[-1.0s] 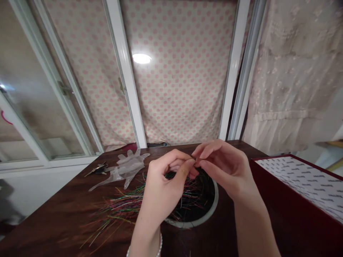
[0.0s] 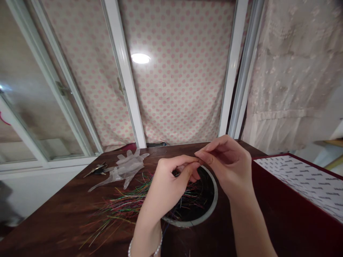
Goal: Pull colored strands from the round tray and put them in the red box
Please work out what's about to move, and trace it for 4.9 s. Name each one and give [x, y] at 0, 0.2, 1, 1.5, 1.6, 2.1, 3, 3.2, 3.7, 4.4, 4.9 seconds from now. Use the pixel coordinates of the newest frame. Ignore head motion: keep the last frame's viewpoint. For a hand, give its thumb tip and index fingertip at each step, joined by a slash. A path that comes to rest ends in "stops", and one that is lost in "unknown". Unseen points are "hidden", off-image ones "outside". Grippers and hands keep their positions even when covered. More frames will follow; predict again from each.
thin dark strand: [199, 161] [194, 155] [180, 152] [171, 153] [171, 153] [173, 153] [175, 154] [174, 155] [174, 155] stops
left hand: [198, 163]/[207, 166] [196, 159]/[202, 161] [177, 147]/[180, 145] [163, 144]/[164, 141] [161, 144]/[162, 140] [161, 142]/[161, 139] [159, 143]/[159, 138] [155, 142]/[154, 137] [149, 142]/[148, 136] [151, 143]/[153, 140] [149, 144]/[151, 140]
right hand: [198, 153]/[208, 152] [197, 150]/[201, 150] [182, 153]/[175, 162] [178, 160]/[167, 160] [177, 162]/[166, 160] [176, 160]/[170, 156] [179, 157]/[172, 165] [179, 159]/[172, 167] [179, 155]/[171, 168] [178, 154]/[173, 173] [176, 155]/[173, 173]

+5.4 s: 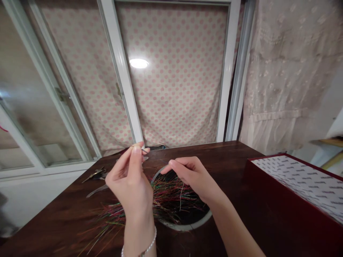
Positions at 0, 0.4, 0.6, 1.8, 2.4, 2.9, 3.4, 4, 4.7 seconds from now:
thin dark strand: [165, 162] [163, 166] [162, 167] [290, 179] hidden hidden hidden hidden hidden
thin brownish strand: hidden hidden hidden hidden hidden hidden hidden [166, 158] [174, 157]
left hand: [139, 148]/[138, 143] [129, 147]/[126, 144] [123, 148]/[120, 145] [155, 170]/[154, 166] [147, 172]/[147, 176] [156, 180]/[157, 181] [160, 169]/[161, 171] [167, 159]/[170, 159] [166, 160]/[170, 161]
right hand: [170, 162]/[161, 174] [168, 168]/[159, 177] [171, 169]/[160, 172] [284, 179]/[280, 183] unknown

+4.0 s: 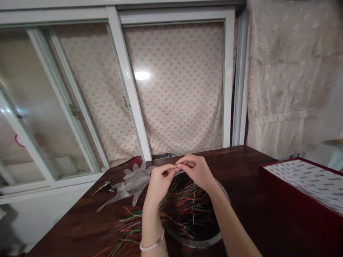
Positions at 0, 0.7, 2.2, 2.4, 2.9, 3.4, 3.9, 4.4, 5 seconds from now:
thin brownish strand: [177, 168] [185, 166] [204, 178] [201, 180] [205, 174] [206, 168] [204, 168] [205, 171] [206, 170]
left hand: [178, 168]/[181, 169] [177, 170]/[180, 170] [203, 178]/[211, 194] [203, 180]/[209, 194] [210, 181]/[210, 181] [203, 174]/[206, 171] [201, 169]/[209, 178] [203, 173]/[213, 181] [205, 176]/[212, 180]
right hand: [179, 165]/[175, 165] [198, 153]/[196, 154] [210, 176]/[208, 182] [208, 180]/[206, 187] [206, 169]/[206, 172] [209, 162]/[209, 163] stops

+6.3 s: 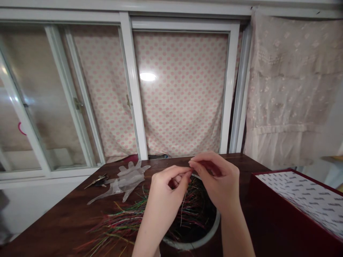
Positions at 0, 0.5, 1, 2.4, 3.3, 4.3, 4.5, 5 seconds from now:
thin brownish strand: [192, 169] [193, 171] [194, 170] [185, 165] [192, 167] [197, 172] [195, 169] [192, 167]
left hand: [189, 174]/[196, 171] [192, 175]/[196, 173] [191, 173]/[194, 176] [182, 165]/[184, 172] [190, 173]/[195, 172] [192, 173]/[198, 176] [190, 171]/[194, 175] [188, 169]/[192, 172]
right hand: [194, 164]/[193, 164] [194, 164]/[191, 165] [195, 163]/[196, 163] [192, 168]/[190, 171] [195, 164]/[195, 163] [203, 163]/[205, 166] [202, 162]/[199, 161] [195, 165]/[199, 172]

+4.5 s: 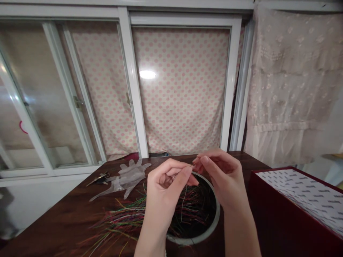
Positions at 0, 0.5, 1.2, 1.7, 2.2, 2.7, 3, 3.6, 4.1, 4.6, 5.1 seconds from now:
thin brownish strand: [195, 166] [192, 165] [197, 165] [197, 164] [196, 165] [195, 164] [195, 163] [185, 164] stops
left hand: [189, 168]/[194, 172] [187, 167]/[192, 169] [190, 169]/[197, 169] [189, 169]/[196, 168] [190, 170]/[196, 170] [190, 169]/[196, 171] [191, 167]/[194, 172] [185, 163]/[187, 164] [184, 162]/[186, 163] [186, 166]/[189, 166] [185, 167]/[191, 167]
right hand: [202, 159]/[199, 159] [194, 163]/[199, 169] [198, 163]/[206, 173] [199, 161]/[205, 173] [196, 161]/[203, 174] [196, 160]/[203, 172] [197, 156]/[197, 166] [184, 170]/[186, 171] [185, 168]/[186, 171] [189, 163]/[188, 161] [189, 165]/[188, 165]

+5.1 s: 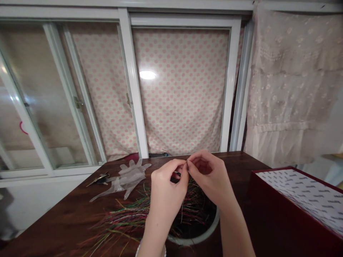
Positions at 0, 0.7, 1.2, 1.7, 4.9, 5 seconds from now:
left hand: [186, 167]/[191, 168] [186, 168]/[191, 169] [185, 167]/[190, 168] [186, 166]/[190, 167] [177, 186]/[186, 182] [161, 174]/[164, 173]
right hand: [189, 165]/[188, 165] [191, 165]/[189, 165] [189, 165]/[188, 165] [190, 165]/[189, 165] [181, 195]/[177, 197] [177, 203]/[171, 205]

